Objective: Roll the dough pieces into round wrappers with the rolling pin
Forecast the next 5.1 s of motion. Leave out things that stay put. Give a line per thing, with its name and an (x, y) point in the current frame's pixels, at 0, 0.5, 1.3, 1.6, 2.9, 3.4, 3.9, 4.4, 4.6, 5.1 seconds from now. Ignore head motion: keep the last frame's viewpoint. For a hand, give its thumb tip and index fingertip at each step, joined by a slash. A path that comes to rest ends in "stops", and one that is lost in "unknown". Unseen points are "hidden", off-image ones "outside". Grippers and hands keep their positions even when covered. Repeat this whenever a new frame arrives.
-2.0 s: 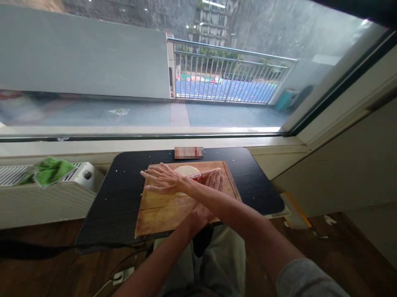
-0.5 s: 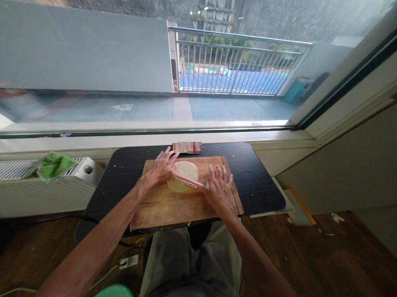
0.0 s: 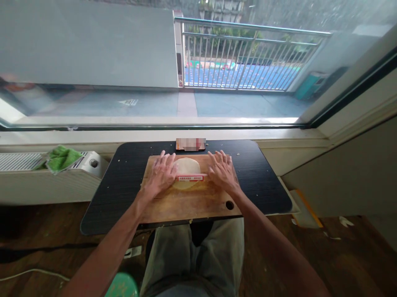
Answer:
wooden rolling pin with red label: (190, 177) (190, 176) (192, 181) (193, 177) (185, 182) (183, 178) (183, 168) (183, 176) (182, 178) (180, 181)
left hand: (176, 165)/(175, 155) (178, 175)/(174, 164) (174, 169)/(173, 158) (175, 160)/(174, 152) (168, 167)/(166, 177) (166, 161)/(165, 163) (170, 146)/(168, 143) (167, 165)/(165, 154) (167, 171)/(166, 163) (165, 178)/(163, 167)
right hand: (210, 165)/(209, 152) (201, 154)/(196, 145) (211, 170)/(208, 157) (212, 162)/(212, 154) (201, 171)/(202, 176) (199, 166)/(198, 151) (200, 147)/(199, 141) (201, 164)/(199, 152) (201, 169)/(200, 157) (198, 176)/(203, 165)

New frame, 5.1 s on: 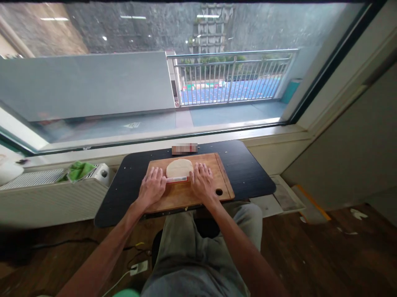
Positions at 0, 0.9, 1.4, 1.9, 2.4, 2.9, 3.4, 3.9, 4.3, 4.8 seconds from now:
wooden rolling pin with red label: (177, 179) (178, 177) (179, 175) (180, 172) (181, 171) (181, 165) (181, 165) (182, 170) (180, 171) (195, 155)
left hand: (164, 177)/(162, 170) (165, 174)/(166, 174) (166, 173)/(167, 173) (166, 166)/(166, 165) (167, 163)/(165, 164) (168, 156)/(166, 157) (170, 159)/(169, 160) (170, 161)/(169, 161) (168, 164)/(171, 164) (173, 168)/(170, 163)
right hand: (191, 172)/(196, 163) (192, 169)/(193, 167) (192, 167)/(193, 167) (192, 161)/(194, 158) (192, 158)/(194, 158) (190, 154)/(192, 154) (188, 160)/(189, 157) (188, 159)/(191, 159) (187, 174)/(188, 170) (206, 163)/(206, 160)

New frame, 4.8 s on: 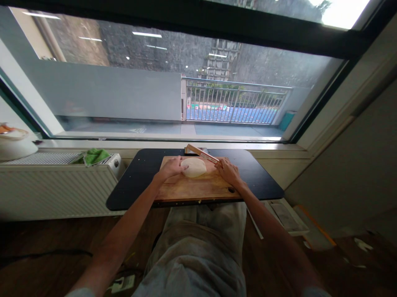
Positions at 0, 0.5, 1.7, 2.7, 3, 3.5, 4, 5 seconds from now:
wooden rolling pin with red label: (207, 156) (206, 157) (210, 154) (199, 175) (199, 176) (199, 185) (200, 188) (201, 188)
flat round dough wrapper: (194, 167) (196, 169) (198, 178) stops
left hand: (185, 165)/(182, 162) (190, 166)/(185, 163) (196, 173)/(197, 170) (189, 168)/(193, 156) (190, 167)/(191, 160) (188, 182)/(184, 171) (189, 184)/(185, 173) (189, 187)/(185, 173)
right hand: (217, 165)/(217, 162) (216, 165)/(217, 163) (218, 163)/(217, 161) (215, 168)/(212, 163) (215, 173)/(213, 173) (215, 181)/(217, 175) (217, 184)/(217, 175) (216, 184)/(213, 177)

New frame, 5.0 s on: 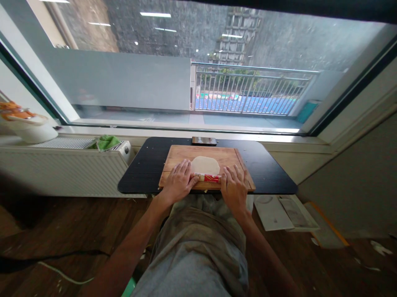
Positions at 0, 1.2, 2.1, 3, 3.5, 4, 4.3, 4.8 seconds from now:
wooden rolling pin with red label: (208, 178) (206, 166) (208, 157) (207, 159) (207, 159) (206, 153) (206, 157) (208, 167)
right hand: (224, 174)/(221, 168) (221, 161)/(219, 163) (219, 150)/(219, 148) (215, 155)/(216, 153) (215, 155)/(213, 149) (214, 150)/(212, 149) (214, 154)/(213, 156) (214, 170)/(213, 160)

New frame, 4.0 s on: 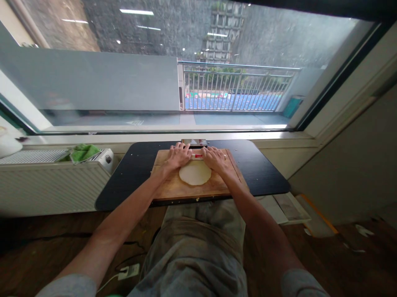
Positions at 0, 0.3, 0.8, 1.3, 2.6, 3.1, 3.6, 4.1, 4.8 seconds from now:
wooden rolling pin with red label: (196, 156) (197, 160) (198, 172) (199, 175) (197, 171) (197, 168) (196, 163) (198, 175) (198, 173)
left hand: (190, 151)/(189, 147) (191, 157)/(190, 154) (190, 176)/(194, 170) (181, 178)/(191, 172) (187, 178)/(191, 168) (191, 172)/(192, 163) (192, 161)/(193, 159) (190, 177)/(195, 172) (193, 166)/(195, 159)
right hand: (204, 152)/(202, 151) (204, 157)/(203, 158) (205, 174)/(204, 163) (212, 180)/(203, 169) (205, 173)/(197, 169) (196, 171)/(197, 160) (198, 164)/(193, 159) (199, 175)/(191, 171) (197, 171)/(194, 162)

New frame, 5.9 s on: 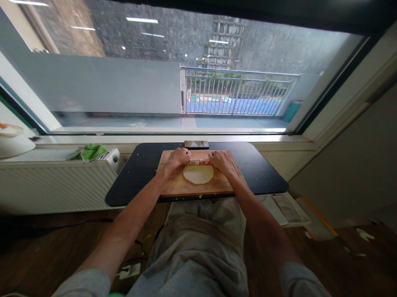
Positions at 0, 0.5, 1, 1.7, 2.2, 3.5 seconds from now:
wooden rolling pin with red label: (199, 163) (200, 169) (200, 178) (200, 168) (200, 162) (200, 180)
left hand: (189, 152)/(187, 156) (188, 161)/(185, 165) (185, 170)/(183, 172) (188, 157)/(185, 159) (193, 154)/(189, 157) (189, 168)/(185, 174)
right hand: (211, 154)/(212, 158) (212, 164)/(214, 167) (211, 173)/(214, 174) (211, 161)/(210, 160) (209, 154)/(210, 157) (210, 171)/(210, 175)

